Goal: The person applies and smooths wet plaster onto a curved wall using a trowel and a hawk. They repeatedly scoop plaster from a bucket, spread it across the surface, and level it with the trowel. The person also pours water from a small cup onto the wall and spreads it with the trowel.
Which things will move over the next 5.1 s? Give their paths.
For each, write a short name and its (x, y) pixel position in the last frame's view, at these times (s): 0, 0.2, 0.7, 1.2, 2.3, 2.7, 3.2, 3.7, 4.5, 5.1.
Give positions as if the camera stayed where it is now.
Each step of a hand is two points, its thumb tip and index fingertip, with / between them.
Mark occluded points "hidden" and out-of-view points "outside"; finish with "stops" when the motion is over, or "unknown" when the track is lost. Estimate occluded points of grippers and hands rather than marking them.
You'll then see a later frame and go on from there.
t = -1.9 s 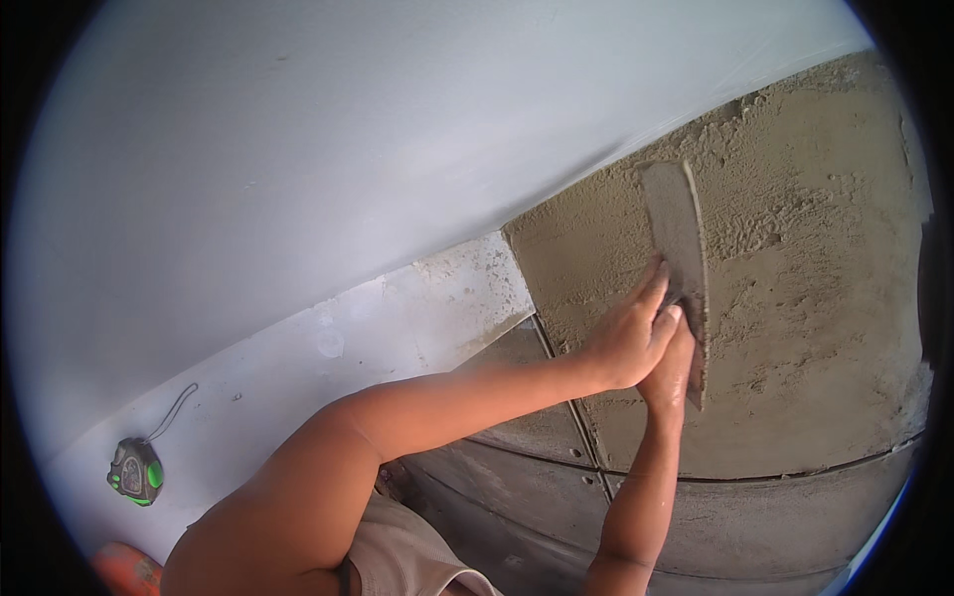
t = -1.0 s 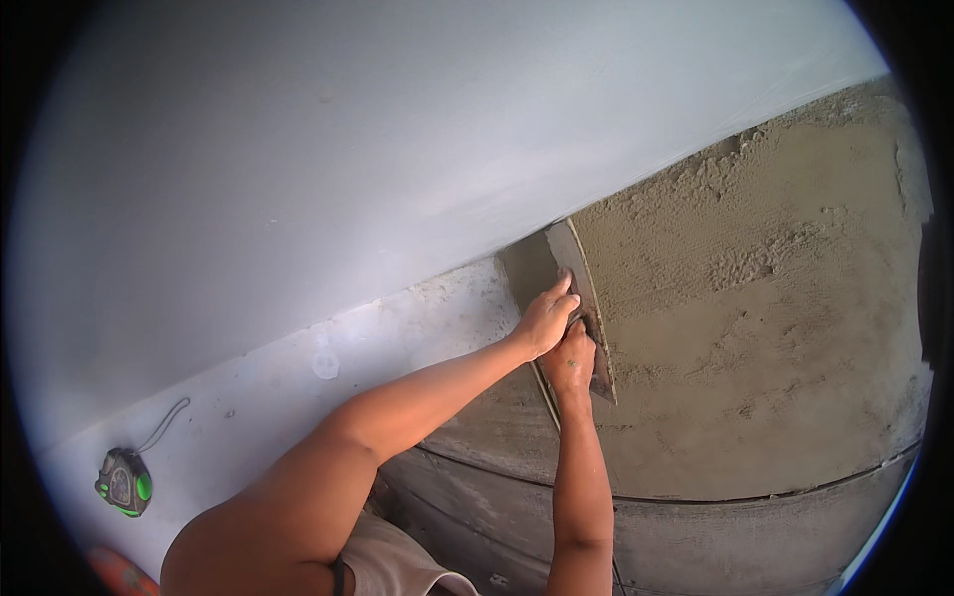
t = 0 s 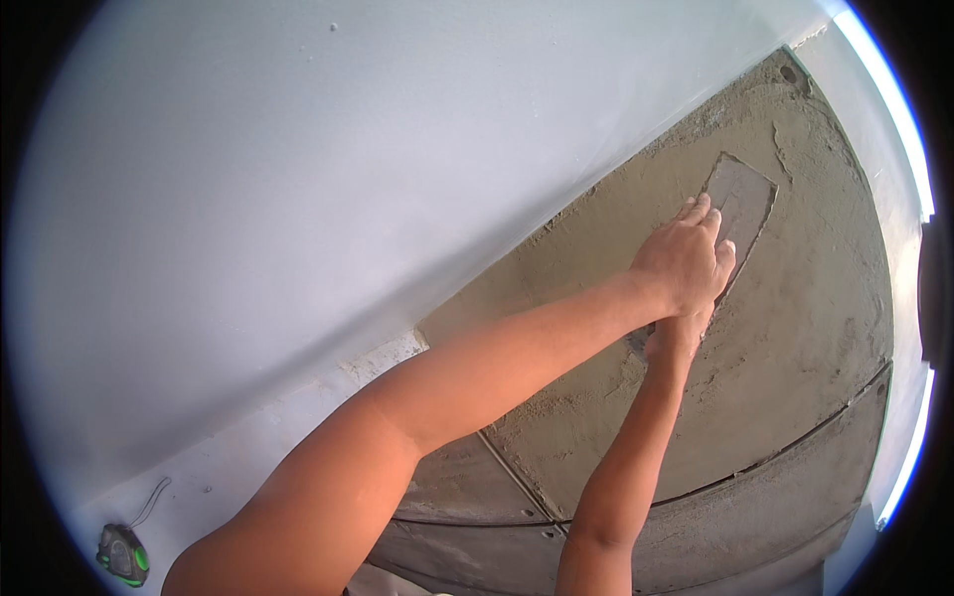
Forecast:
rectangular metal plastering trowel: (715, 250) (583, 265) (632, 245) (664, 369) (698, 241) (755, 186) (712, 165) (749, 146) (615, 341) (791, 237)
left hand: (713, 246)/(696, 216) (602, 303)/(589, 279) (539, 287)/(514, 294) (584, 397)/(586, 354) (712, 242)/(667, 216) (788, 178)/(735, 156) (678, 200)/(654, 204) (643, 212)/(614, 220) (583, 253)/(570, 241) (577, 261)/(563, 249)
right hand: (670, 263)/(663, 263) (544, 272)/(538, 263) (622, 244)/(605, 253) (641, 388)/(635, 393) (680, 274)/(685, 279) (761, 200)/(761, 216) (707, 151)/(688, 161) (755, 128)/(742, 136) (599, 356)/(616, 367) (769, 231)/(772, 263)

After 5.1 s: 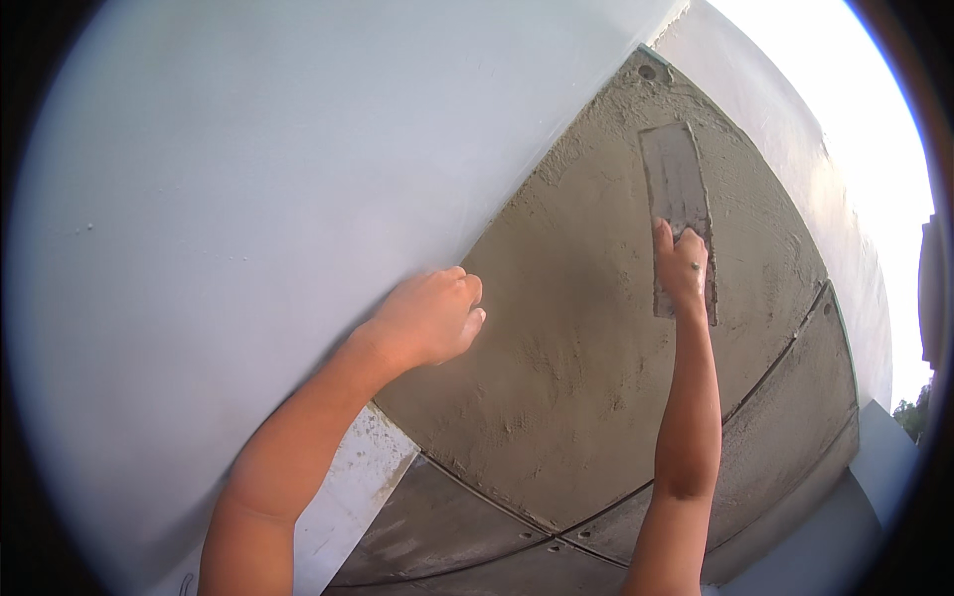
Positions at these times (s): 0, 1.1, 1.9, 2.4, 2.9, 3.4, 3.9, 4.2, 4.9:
rectangular metal plastering trowel: (680, 221) (700, 153) (760, 246) (701, 150) (713, 112) (730, 115) (804, 232) (754, 174) (756, 200)
left hand: (474, 313)/(461, 305) (486, 320)/(473, 305) (500, 336)/(487, 318) (483, 340)/(470, 318) (483, 358)/(476, 339) (488, 358)/(484, 338) (503, 366)/(498, 344) (514, 357)/(513, 337) (503, 362)/(506, 340)
right hand: (655, 225)/(669, 250) (686, 129)/(680, 153) (763, 218)/(752, 226) (711, 124)/(704, 139) (727, 85)/(720, 91) (747, 92)/(741, 96) (816, 206)/(810, 204) (765, 160)/(758, 168) (747, 165)/(737, 183)

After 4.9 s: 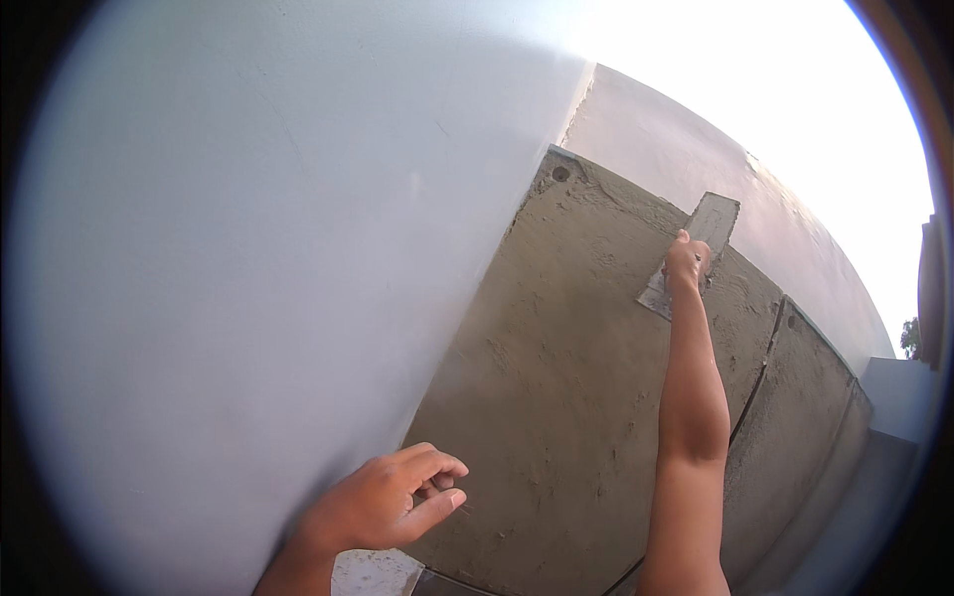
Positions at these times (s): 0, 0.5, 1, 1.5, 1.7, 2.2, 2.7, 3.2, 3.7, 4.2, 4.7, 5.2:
rectangular metal plastering trowel: (692, 256) (599, 217) (741, 343) outside outside outside outside hidden hidden hidden hidden hidden
left hand: (457, 499)/(457, 476) (457, 497)/(456, 476) (456, 502)/(458, 482) outside outside outside outside outside unknown
right hand: (674, 226)/(668, 248) (591, 203)/(597, 223) (745, 321)/(739, 339) outside outside outside unknown

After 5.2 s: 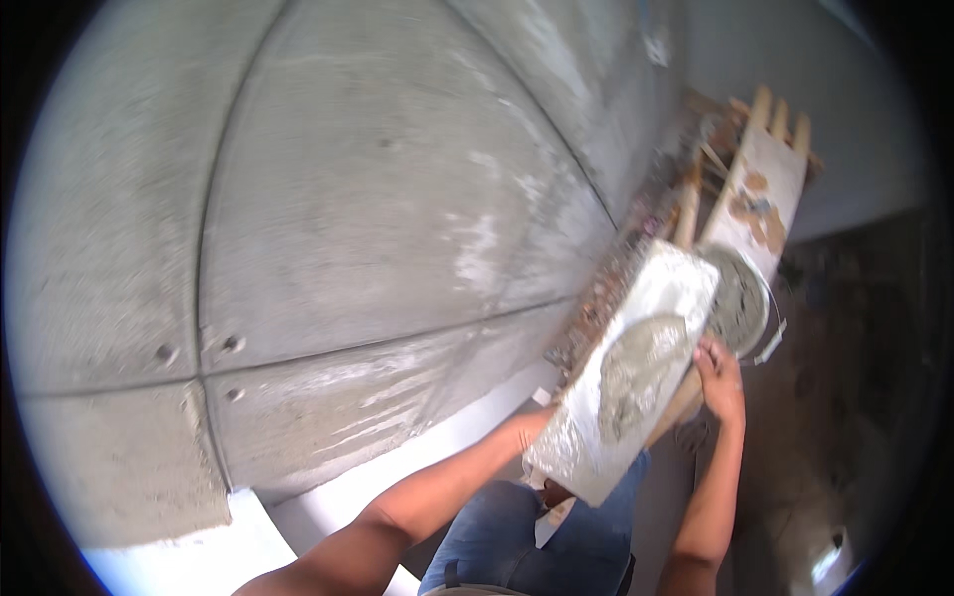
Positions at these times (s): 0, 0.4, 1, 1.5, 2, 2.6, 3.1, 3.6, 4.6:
rectangular metal plastering trowel: (629, 372) (486, 472) (162, 539) (79, 501) hidden hidden hidden hidden hidden
small wooden-handled scooping trowel: (682, 428) (622, 541) hidden hidden hidden hidden hidden hidden hidden
left hand: (586, 437)/(601, 425) (453, 514)/(485, 494) (204, 593)/(210, 576) unknown
right hand: (699, 357)/(702, 343) (452, 491)/(420, 455) (142, 531)/(137, 508) unknown

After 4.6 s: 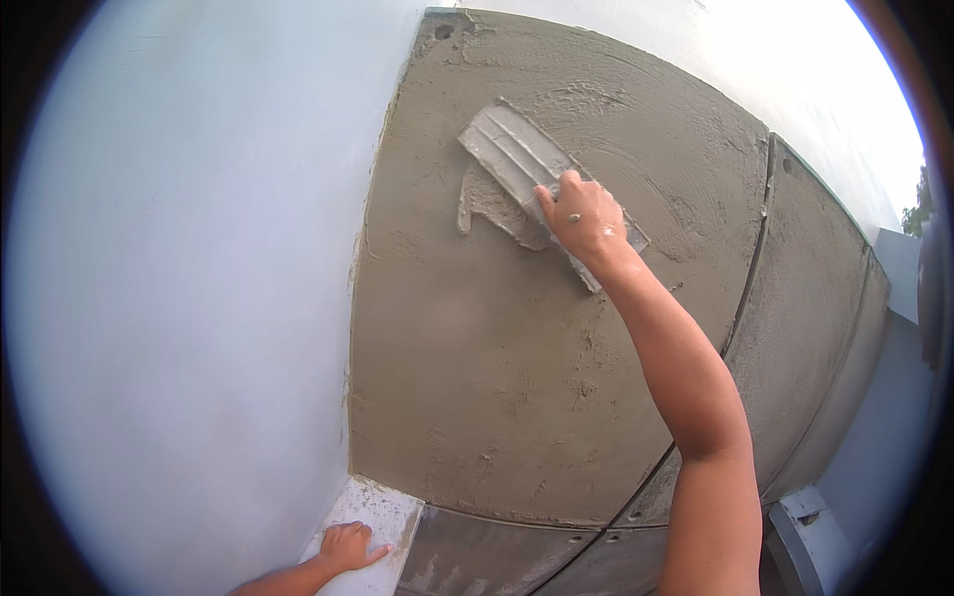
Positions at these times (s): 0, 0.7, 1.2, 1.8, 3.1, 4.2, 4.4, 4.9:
rectangular metal plastering trowel: (549, 191) (508, 245) (689, 138) (437, 94) (493, 106) (429, 97) (473, 95) (484, 206)
left hand: (389, 550)/(362, 540) (398, 545)/(377, 538) (399, 543)/(380, 538) (401, 544)/(384, 542) (412, 534)/(398, 533) (412, 543)/(400, 542) stops
right hand: (546, 188)/(572, 195) (508, 269)/(538, 263) (670, 125)/(687, 141) (430, 67)/(427, 96) (484, 82)/(488, 101) (418, 75)/(421, 98) (460, 71)/(464, 95) (496, 217)/(520, 217)

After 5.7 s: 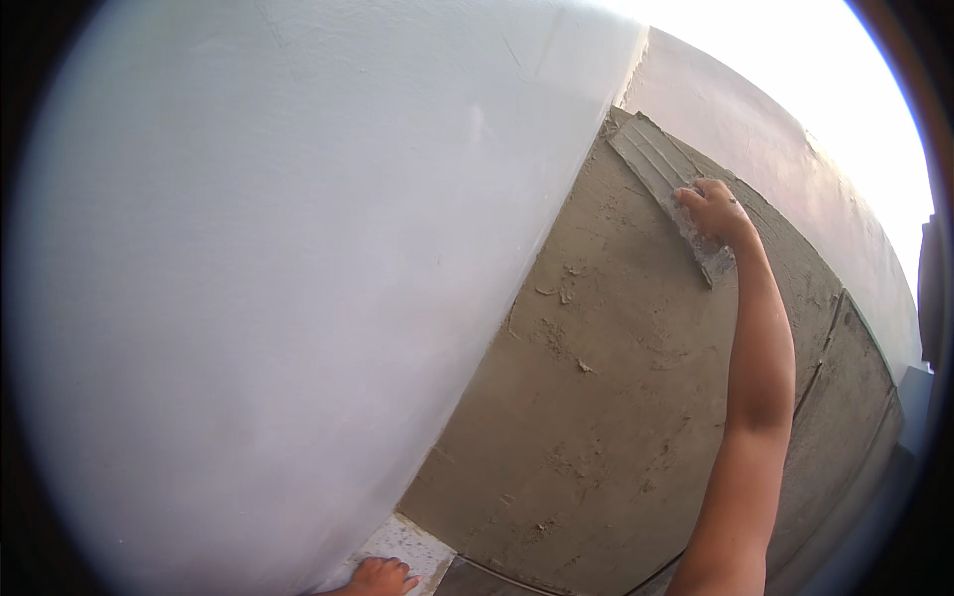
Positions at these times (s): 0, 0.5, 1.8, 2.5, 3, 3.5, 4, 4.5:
rectangular metal plastering trowel: (674, 194) (665, 177) (800, 334) (666, 354) (776, 400) (762, 395) (713, 460) (750, 419)
left hand: (409, 578)/(395, 573) (401, 575)/(387, 571) (373, 568)/(357, 562) (394, 577)/(372, 571) (396, 577)/(374, 571) (380, 567)/(361, 562) (376, 563)/(354, 557) (364, 553)/(344, 546)
right hand: (678, 191)/(692, 207) (650, 160)/(660, 178) (807, 327)/(812, 337) (675, 347)/(680, 357) (791, 388)/(778, 409) (768, 389)/(766, 403) (714, 465)/(701, 475) (761, 416)/(744, 423)

